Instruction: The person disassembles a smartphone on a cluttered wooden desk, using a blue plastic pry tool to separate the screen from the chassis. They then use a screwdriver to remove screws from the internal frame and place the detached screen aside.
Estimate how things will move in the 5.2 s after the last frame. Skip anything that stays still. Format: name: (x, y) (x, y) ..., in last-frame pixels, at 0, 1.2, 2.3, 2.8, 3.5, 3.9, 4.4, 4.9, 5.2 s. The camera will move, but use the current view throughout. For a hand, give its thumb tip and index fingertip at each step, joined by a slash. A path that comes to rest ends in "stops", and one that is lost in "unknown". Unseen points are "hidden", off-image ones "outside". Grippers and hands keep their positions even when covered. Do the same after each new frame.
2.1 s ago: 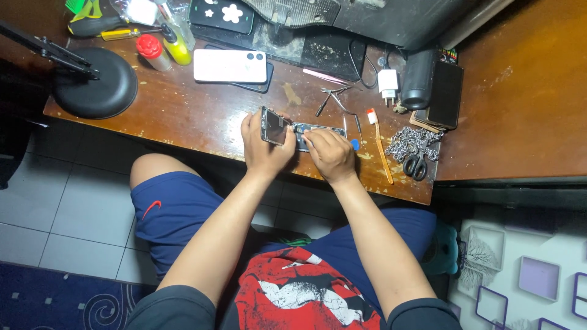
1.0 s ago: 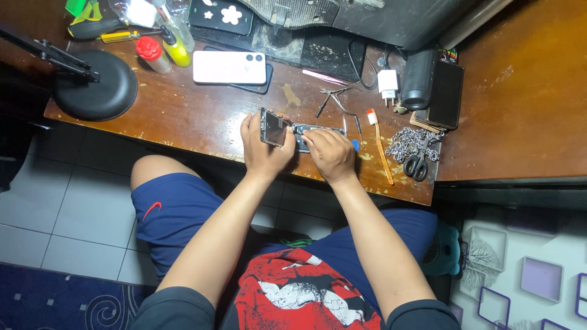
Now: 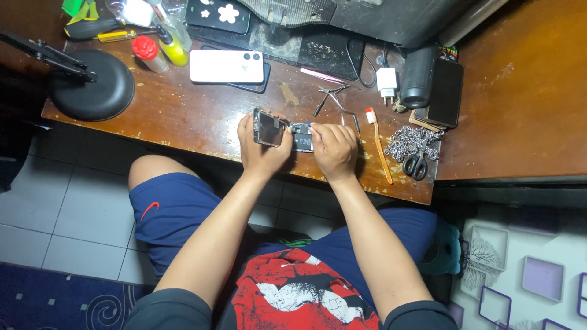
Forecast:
detached phone screen: (269, 127) (262, 124) (296, 121) (320, 142) (318, 140) (319, 134) (308, 134) (251, 110) (230, 102)
left hand: (288, 131)/(282, 125) (257, 114)/(290, 103) (305, 151)/(315, 136) (315, 149)/(325, 141) (321, 146)/(322, 135) (312, 138)/(319, 117) (304, 134)/(304, 123) (240, 98)/(238, 98) (219, 89)/(212, 82)
right hand: (312, 129)/(312, 127) (300, 134)/(292, 142) (311, 141)/(314, 126) (324, 150)/(326, 141) (329, 154)/(322, 145) (328, 151)/(326, 142) (337, 159)/(324, 148) (344, 150)/(343, 142) (341, 150)/(345, 140)

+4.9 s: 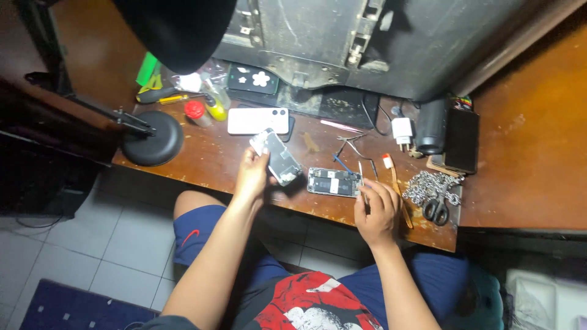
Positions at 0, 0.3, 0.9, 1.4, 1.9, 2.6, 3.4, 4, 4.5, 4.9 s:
detached phone screen: (277, 157) (259, 149) (285, 147) (257, 154) (256, 154) (249, 154) stops
open phone chassis: (334, 182) (334, 182) (334, 182) (334, 182) (334, 182) (334, 182) (335, 189) (311, 173) (302, 165) (302, 167)
left hand: (268, 147)/(267, 146) (251, 139)/(246, 133) (299, 159)/(280, 139) (257, 171)/(257, 139) (256, 169)/(259, 146) (319, 201)/(312, 157) (317, 201)/(309, 167) (320, 182)/(310, 155) (311, 168)/(304, 156) (310, 174)/(305, 157)
right hand: (361, 194)/(360, 187) (359, 193)/(362, 185) (359, 194)/(364, 183) (360, 194)/(363, 184) (360, 193)/(363, 184) (362, 193)/(365, 184) (340, 203)/(346, 183) (322, 193)/(321, 181) (350, 168)/(353, 166) (380, 172)/(382, 172)

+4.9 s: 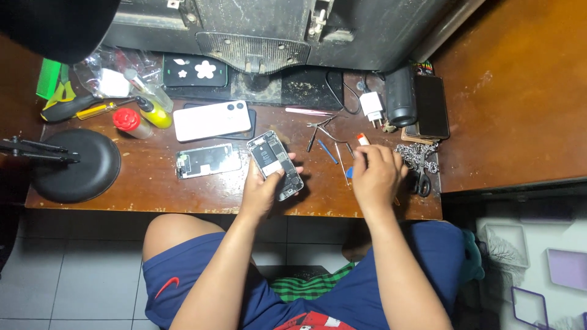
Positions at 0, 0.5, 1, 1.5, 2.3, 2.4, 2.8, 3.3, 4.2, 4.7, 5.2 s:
thin silver metal rod: (341, 163) (341, 163) (342, 162) (299, 135) (284, 130) stops
small black screwdriver: (312, 139) (312, 139) (312, 139) (322, 143) (340, 149) (335, 156) (328, 154) (328, 154) (310, 158) (291, 142) (291, 142)
left hand: (284, 170)/(274, 152) (284, 172)/(275, 153) (282, 167)/(263, 145) (281, 170)/(267, 145) (275, 179)/(271, 153) (273, 178)/(272, 152) (266, 178)/(267, 148) (281, 181)/(264, 149) (279, 174)/(260, 149) (280, 175)/(265, 150) (281, 175)/(266, 147)
right hand: (357, 153)/(359, 154) (357, 170)/(355, 168) (349, 179)/(349, 179) (307, 150)/(307, 150) (331, 148)/(331, 145) (329, 158)/(331, 153) (325, 159)/(335, 143) (325, 158)/(334, 142) (303, 165)/(306, 161) (345, 157)/(347, 150) (345, 156)/(336, 147)

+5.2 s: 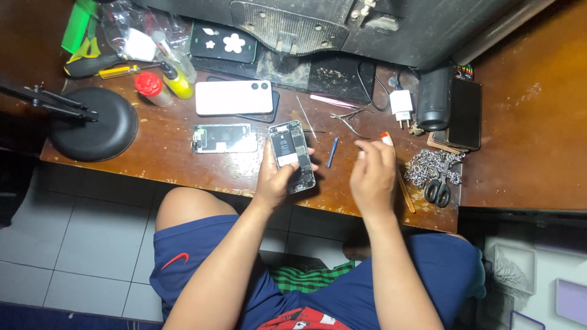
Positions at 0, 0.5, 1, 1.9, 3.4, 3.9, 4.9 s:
open phone chassis: (292, 157) (292, 157) (300, 173) (307, 181) stops
blue plastic pry tool: (332, 152) (352, 151) (370, 158) stops
small black screwdriver: hidden hidden (365, 159) (359, 152) (314, 149) (315, 156) (316, 157)
left hand: (298, 164)/(285, 133) (297, 164)/(287, 134) (303, 180)/(293, 141) (305, 174)/(314, 144) (303, 166)/(312, 144) stops
right hand: (366, 153)/(358, 143) (339, 166)/(332, 160) (364, 158)/(361, 156) (351, 154)/(376, 143) (308, 150)/(320, 140) (303, 149)/(313, 142) (310, 150)/(314, 137)

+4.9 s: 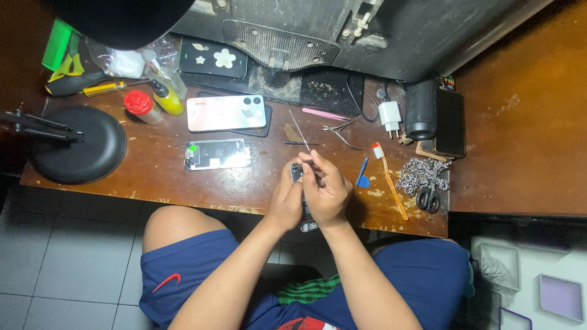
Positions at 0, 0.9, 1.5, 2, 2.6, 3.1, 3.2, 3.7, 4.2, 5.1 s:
open phone chassis: (304, 196) (304, 198) (301, 183) (313, 185) (328, 190) (325, 191) (325, 192) (339, 197) (353, 199) (354, 198)
small black screwdriver: (315, 171) (315, 174) (319, 174) (328, 173) (341, 178) (345, 178) (345, 179) (362, 176) (380, 180) (378, 179)
left hand: (301, 177)/(304, 157) (302, 174)/(304, 153) (301, 176)/(299, 152) (315, 171)/(310, 151) (326, 175)/(320, 156) (322, 179)/(319, 154) (324, 178)/(319, 154) (333, 179)/(332, 156) (352, 183)/(352, 161) (354, 181)/(356, 160)
right hand: (308, 164)/(311, 152) (303, 165)/(305, 156) (311, 168)/(316, 156) (319, 164)/(322, 151) (325, 171)/(330, 159) (333, 170)/(335, 162) (332, 169)/(333, 161) (349, 166)/(349, 155) (368, 168)/(368, 156) (365, 171)/(367, 160)

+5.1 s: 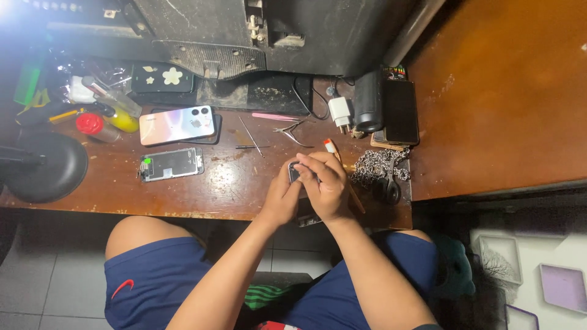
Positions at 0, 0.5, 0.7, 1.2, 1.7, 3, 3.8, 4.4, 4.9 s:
open phone chassis: (304, 194) (305, 193) (304, 193) (283, 192) (268, 192) stops
small black screwdriver: (312, 171) (311, 171) (312, 174) (289, 171) (270, 176) (273, 171) (275, 161) stops
left hand: (301, 177)/(304, 157) (303, 179)/(304, 154) (301, 179)/(302, 155) (279, 176)/(282, 152) (267, 176)/(270, 155) (269, 178)/(274, 155) (269, 177)/(272, 155) stops
right hand: (299, 165)/(298, 154) (301, 164)/(301, 155) (301, 163)/(299, 154) (280, 163)/(280, 155) (261, 168)/(256, 155) (266, 166)/(267, 152) (274, 166)/(280, 146) stops

